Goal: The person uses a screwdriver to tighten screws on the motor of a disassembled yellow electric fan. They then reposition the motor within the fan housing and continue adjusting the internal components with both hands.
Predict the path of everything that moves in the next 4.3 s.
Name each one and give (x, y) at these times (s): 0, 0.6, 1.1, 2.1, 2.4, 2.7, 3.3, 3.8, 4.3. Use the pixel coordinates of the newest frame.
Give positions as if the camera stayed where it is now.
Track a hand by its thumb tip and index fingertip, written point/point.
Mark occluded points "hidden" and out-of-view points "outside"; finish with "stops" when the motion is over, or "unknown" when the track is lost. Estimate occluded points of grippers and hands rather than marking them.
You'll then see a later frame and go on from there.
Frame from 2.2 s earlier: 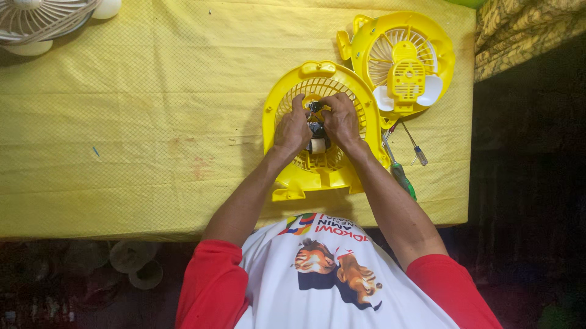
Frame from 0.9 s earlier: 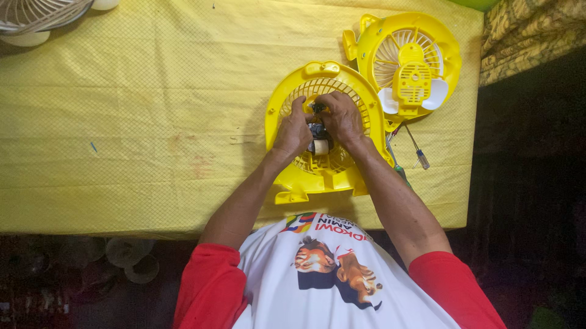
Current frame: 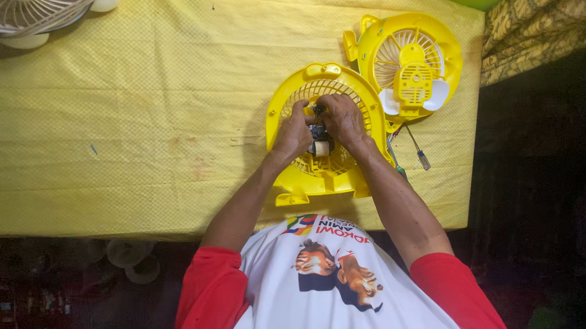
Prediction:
left hand: (305, 129)/(305, 102) (303, 125)/(302, 94) (306, 129)/(307, 100) (302, 123)/(300, 101) (303, 126)/(302, 104) (304, 126)/(303, 101) (314, 117)/(316, 104) (375, 161)/(382, 151) (395, 210)/(401, 202)
right hand: (322, 115)/(321, 105) (323, 113)/(320, 105) (320, 116)/(316, 103) (320, 118)/(317, 107) (322, 115)/(315, 105) (324, 115)/(318, 101) (371, 122)/(372, 114) (417, 170)/(416, 164) (416, 203)/(419, 198)

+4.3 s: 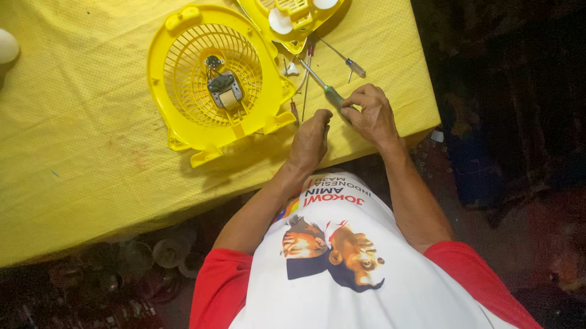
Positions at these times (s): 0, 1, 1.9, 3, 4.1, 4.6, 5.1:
small black wired fan switch: (213, 62) (213, 62) (213, 62) (229, 44) (235, 49) (237, 48) (240, 48)
left hand: (327, 125)/(328, 115) (333, 131)/(328, 116) (328, 116)/(318, 103) (214, 41)/(214, 24) (209, 40)/(203, 19) (207, 40)/(198, 18) (207, 40)/(198, 18)
right hand: (344, 110)/(345, 104) (364, 122)/(364, 116) (335, 116)/(333, 112) (230, 45)/(230, 41) stops

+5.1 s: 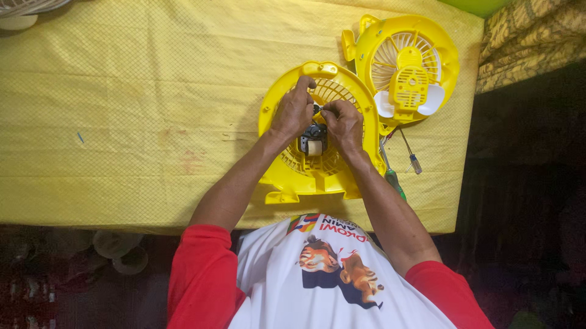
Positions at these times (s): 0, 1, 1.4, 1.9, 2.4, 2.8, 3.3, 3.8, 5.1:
small black wired fan switch: (316, 109) (310, 107) (307, 104) (303, 100) (303, 100) (303, 100) (303, 100) hidden (303, 109)
tiny dark screw: outside outside outside outside outside outside (238, 18) (284, 59) hidden
left hand: (308, 103)/(312, 85) (311, 110)/(315, 96) (318, 126)/(316, 112) (256, 102)/(248, 88) (192, 14)/outside outside outside (274, 59)/(259, 43) (290, 120)/(287, 93)
right hand: (324, 112)/(327, 108) (381, 140)/(383, 135) (386, 151)/(386, 147) (313, 113)/(314, 107) (242, 31)/(245, 28) outside outside (285, 61)/(285, 54) (308, 120)/(311, 115)

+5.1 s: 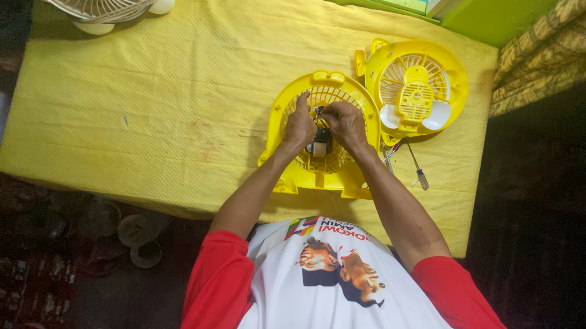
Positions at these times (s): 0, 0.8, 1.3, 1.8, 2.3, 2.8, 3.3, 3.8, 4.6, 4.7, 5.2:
left hand: (306, 117)/(306, 93) (309, 113)/(306, 95) (309, 115)/(307, 96) (309, 116)/(307, 97) (322, 113)/(327, 95) (320, 114)/(321, 95) (321, 115)/(320, 93) (315, 113)/(317, 93) stops
right hand: (323, 115)/(326, 111) (320, 111)/(321, 108) (320, 109)/(322, 109) (323, 109)/(325, 107) (342, 115)/(340, 109) (339, 118)/(339, 108) (333, 118)/(334, 109) (331, 117)/(333, 109) (331, 122)/(325, 109) stops

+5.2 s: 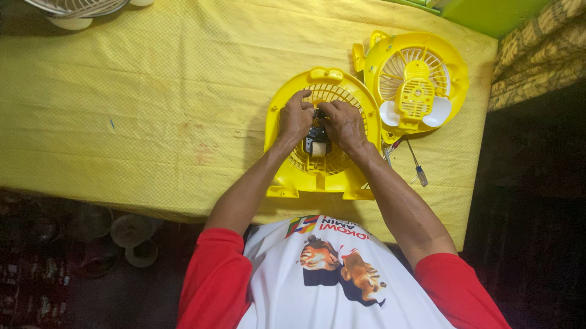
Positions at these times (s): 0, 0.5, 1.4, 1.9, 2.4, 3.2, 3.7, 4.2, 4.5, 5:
left hand: (310, 109)/(308, 91) (304, 129)/(304, 109) (303, 130)/(301, 109) (303, 131)/(301, 108) (303, 131)/(300, 108) (303, 129)/(304, 102) (305, 129)/(304, 102) (302, 125)/(302, 98) stops

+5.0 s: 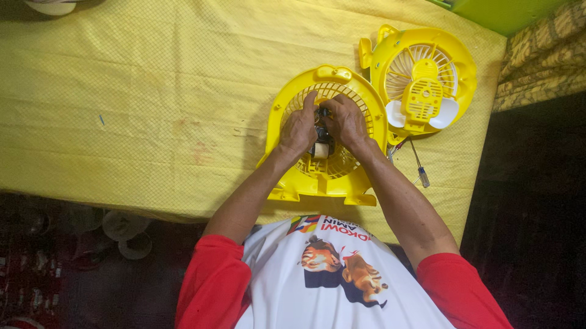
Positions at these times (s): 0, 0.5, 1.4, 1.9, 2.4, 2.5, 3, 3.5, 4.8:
left hand: (310, 123)/(312, 92) (307, 122)/(310, 90) (308, 122)/(310, 90) (306, 121)/(308, 89) (306, 121)/(309, 91) (306, 119)/(309, 89) (307, 122)/(312, 93) (310, 118)/(319, 108) (312, 112)/(315, 104)
right hand: (322, 118)/(322, 107) (322, 119)/(322, 106) (322, 118)/(323, 108) (322, 119)/(323, 107) (322, 120)/(322, 107) (322, 119)/(322, 107) (325, 119)/(323, 100) (346, 120)/(340, 112) (354, 123)/(352, 114)

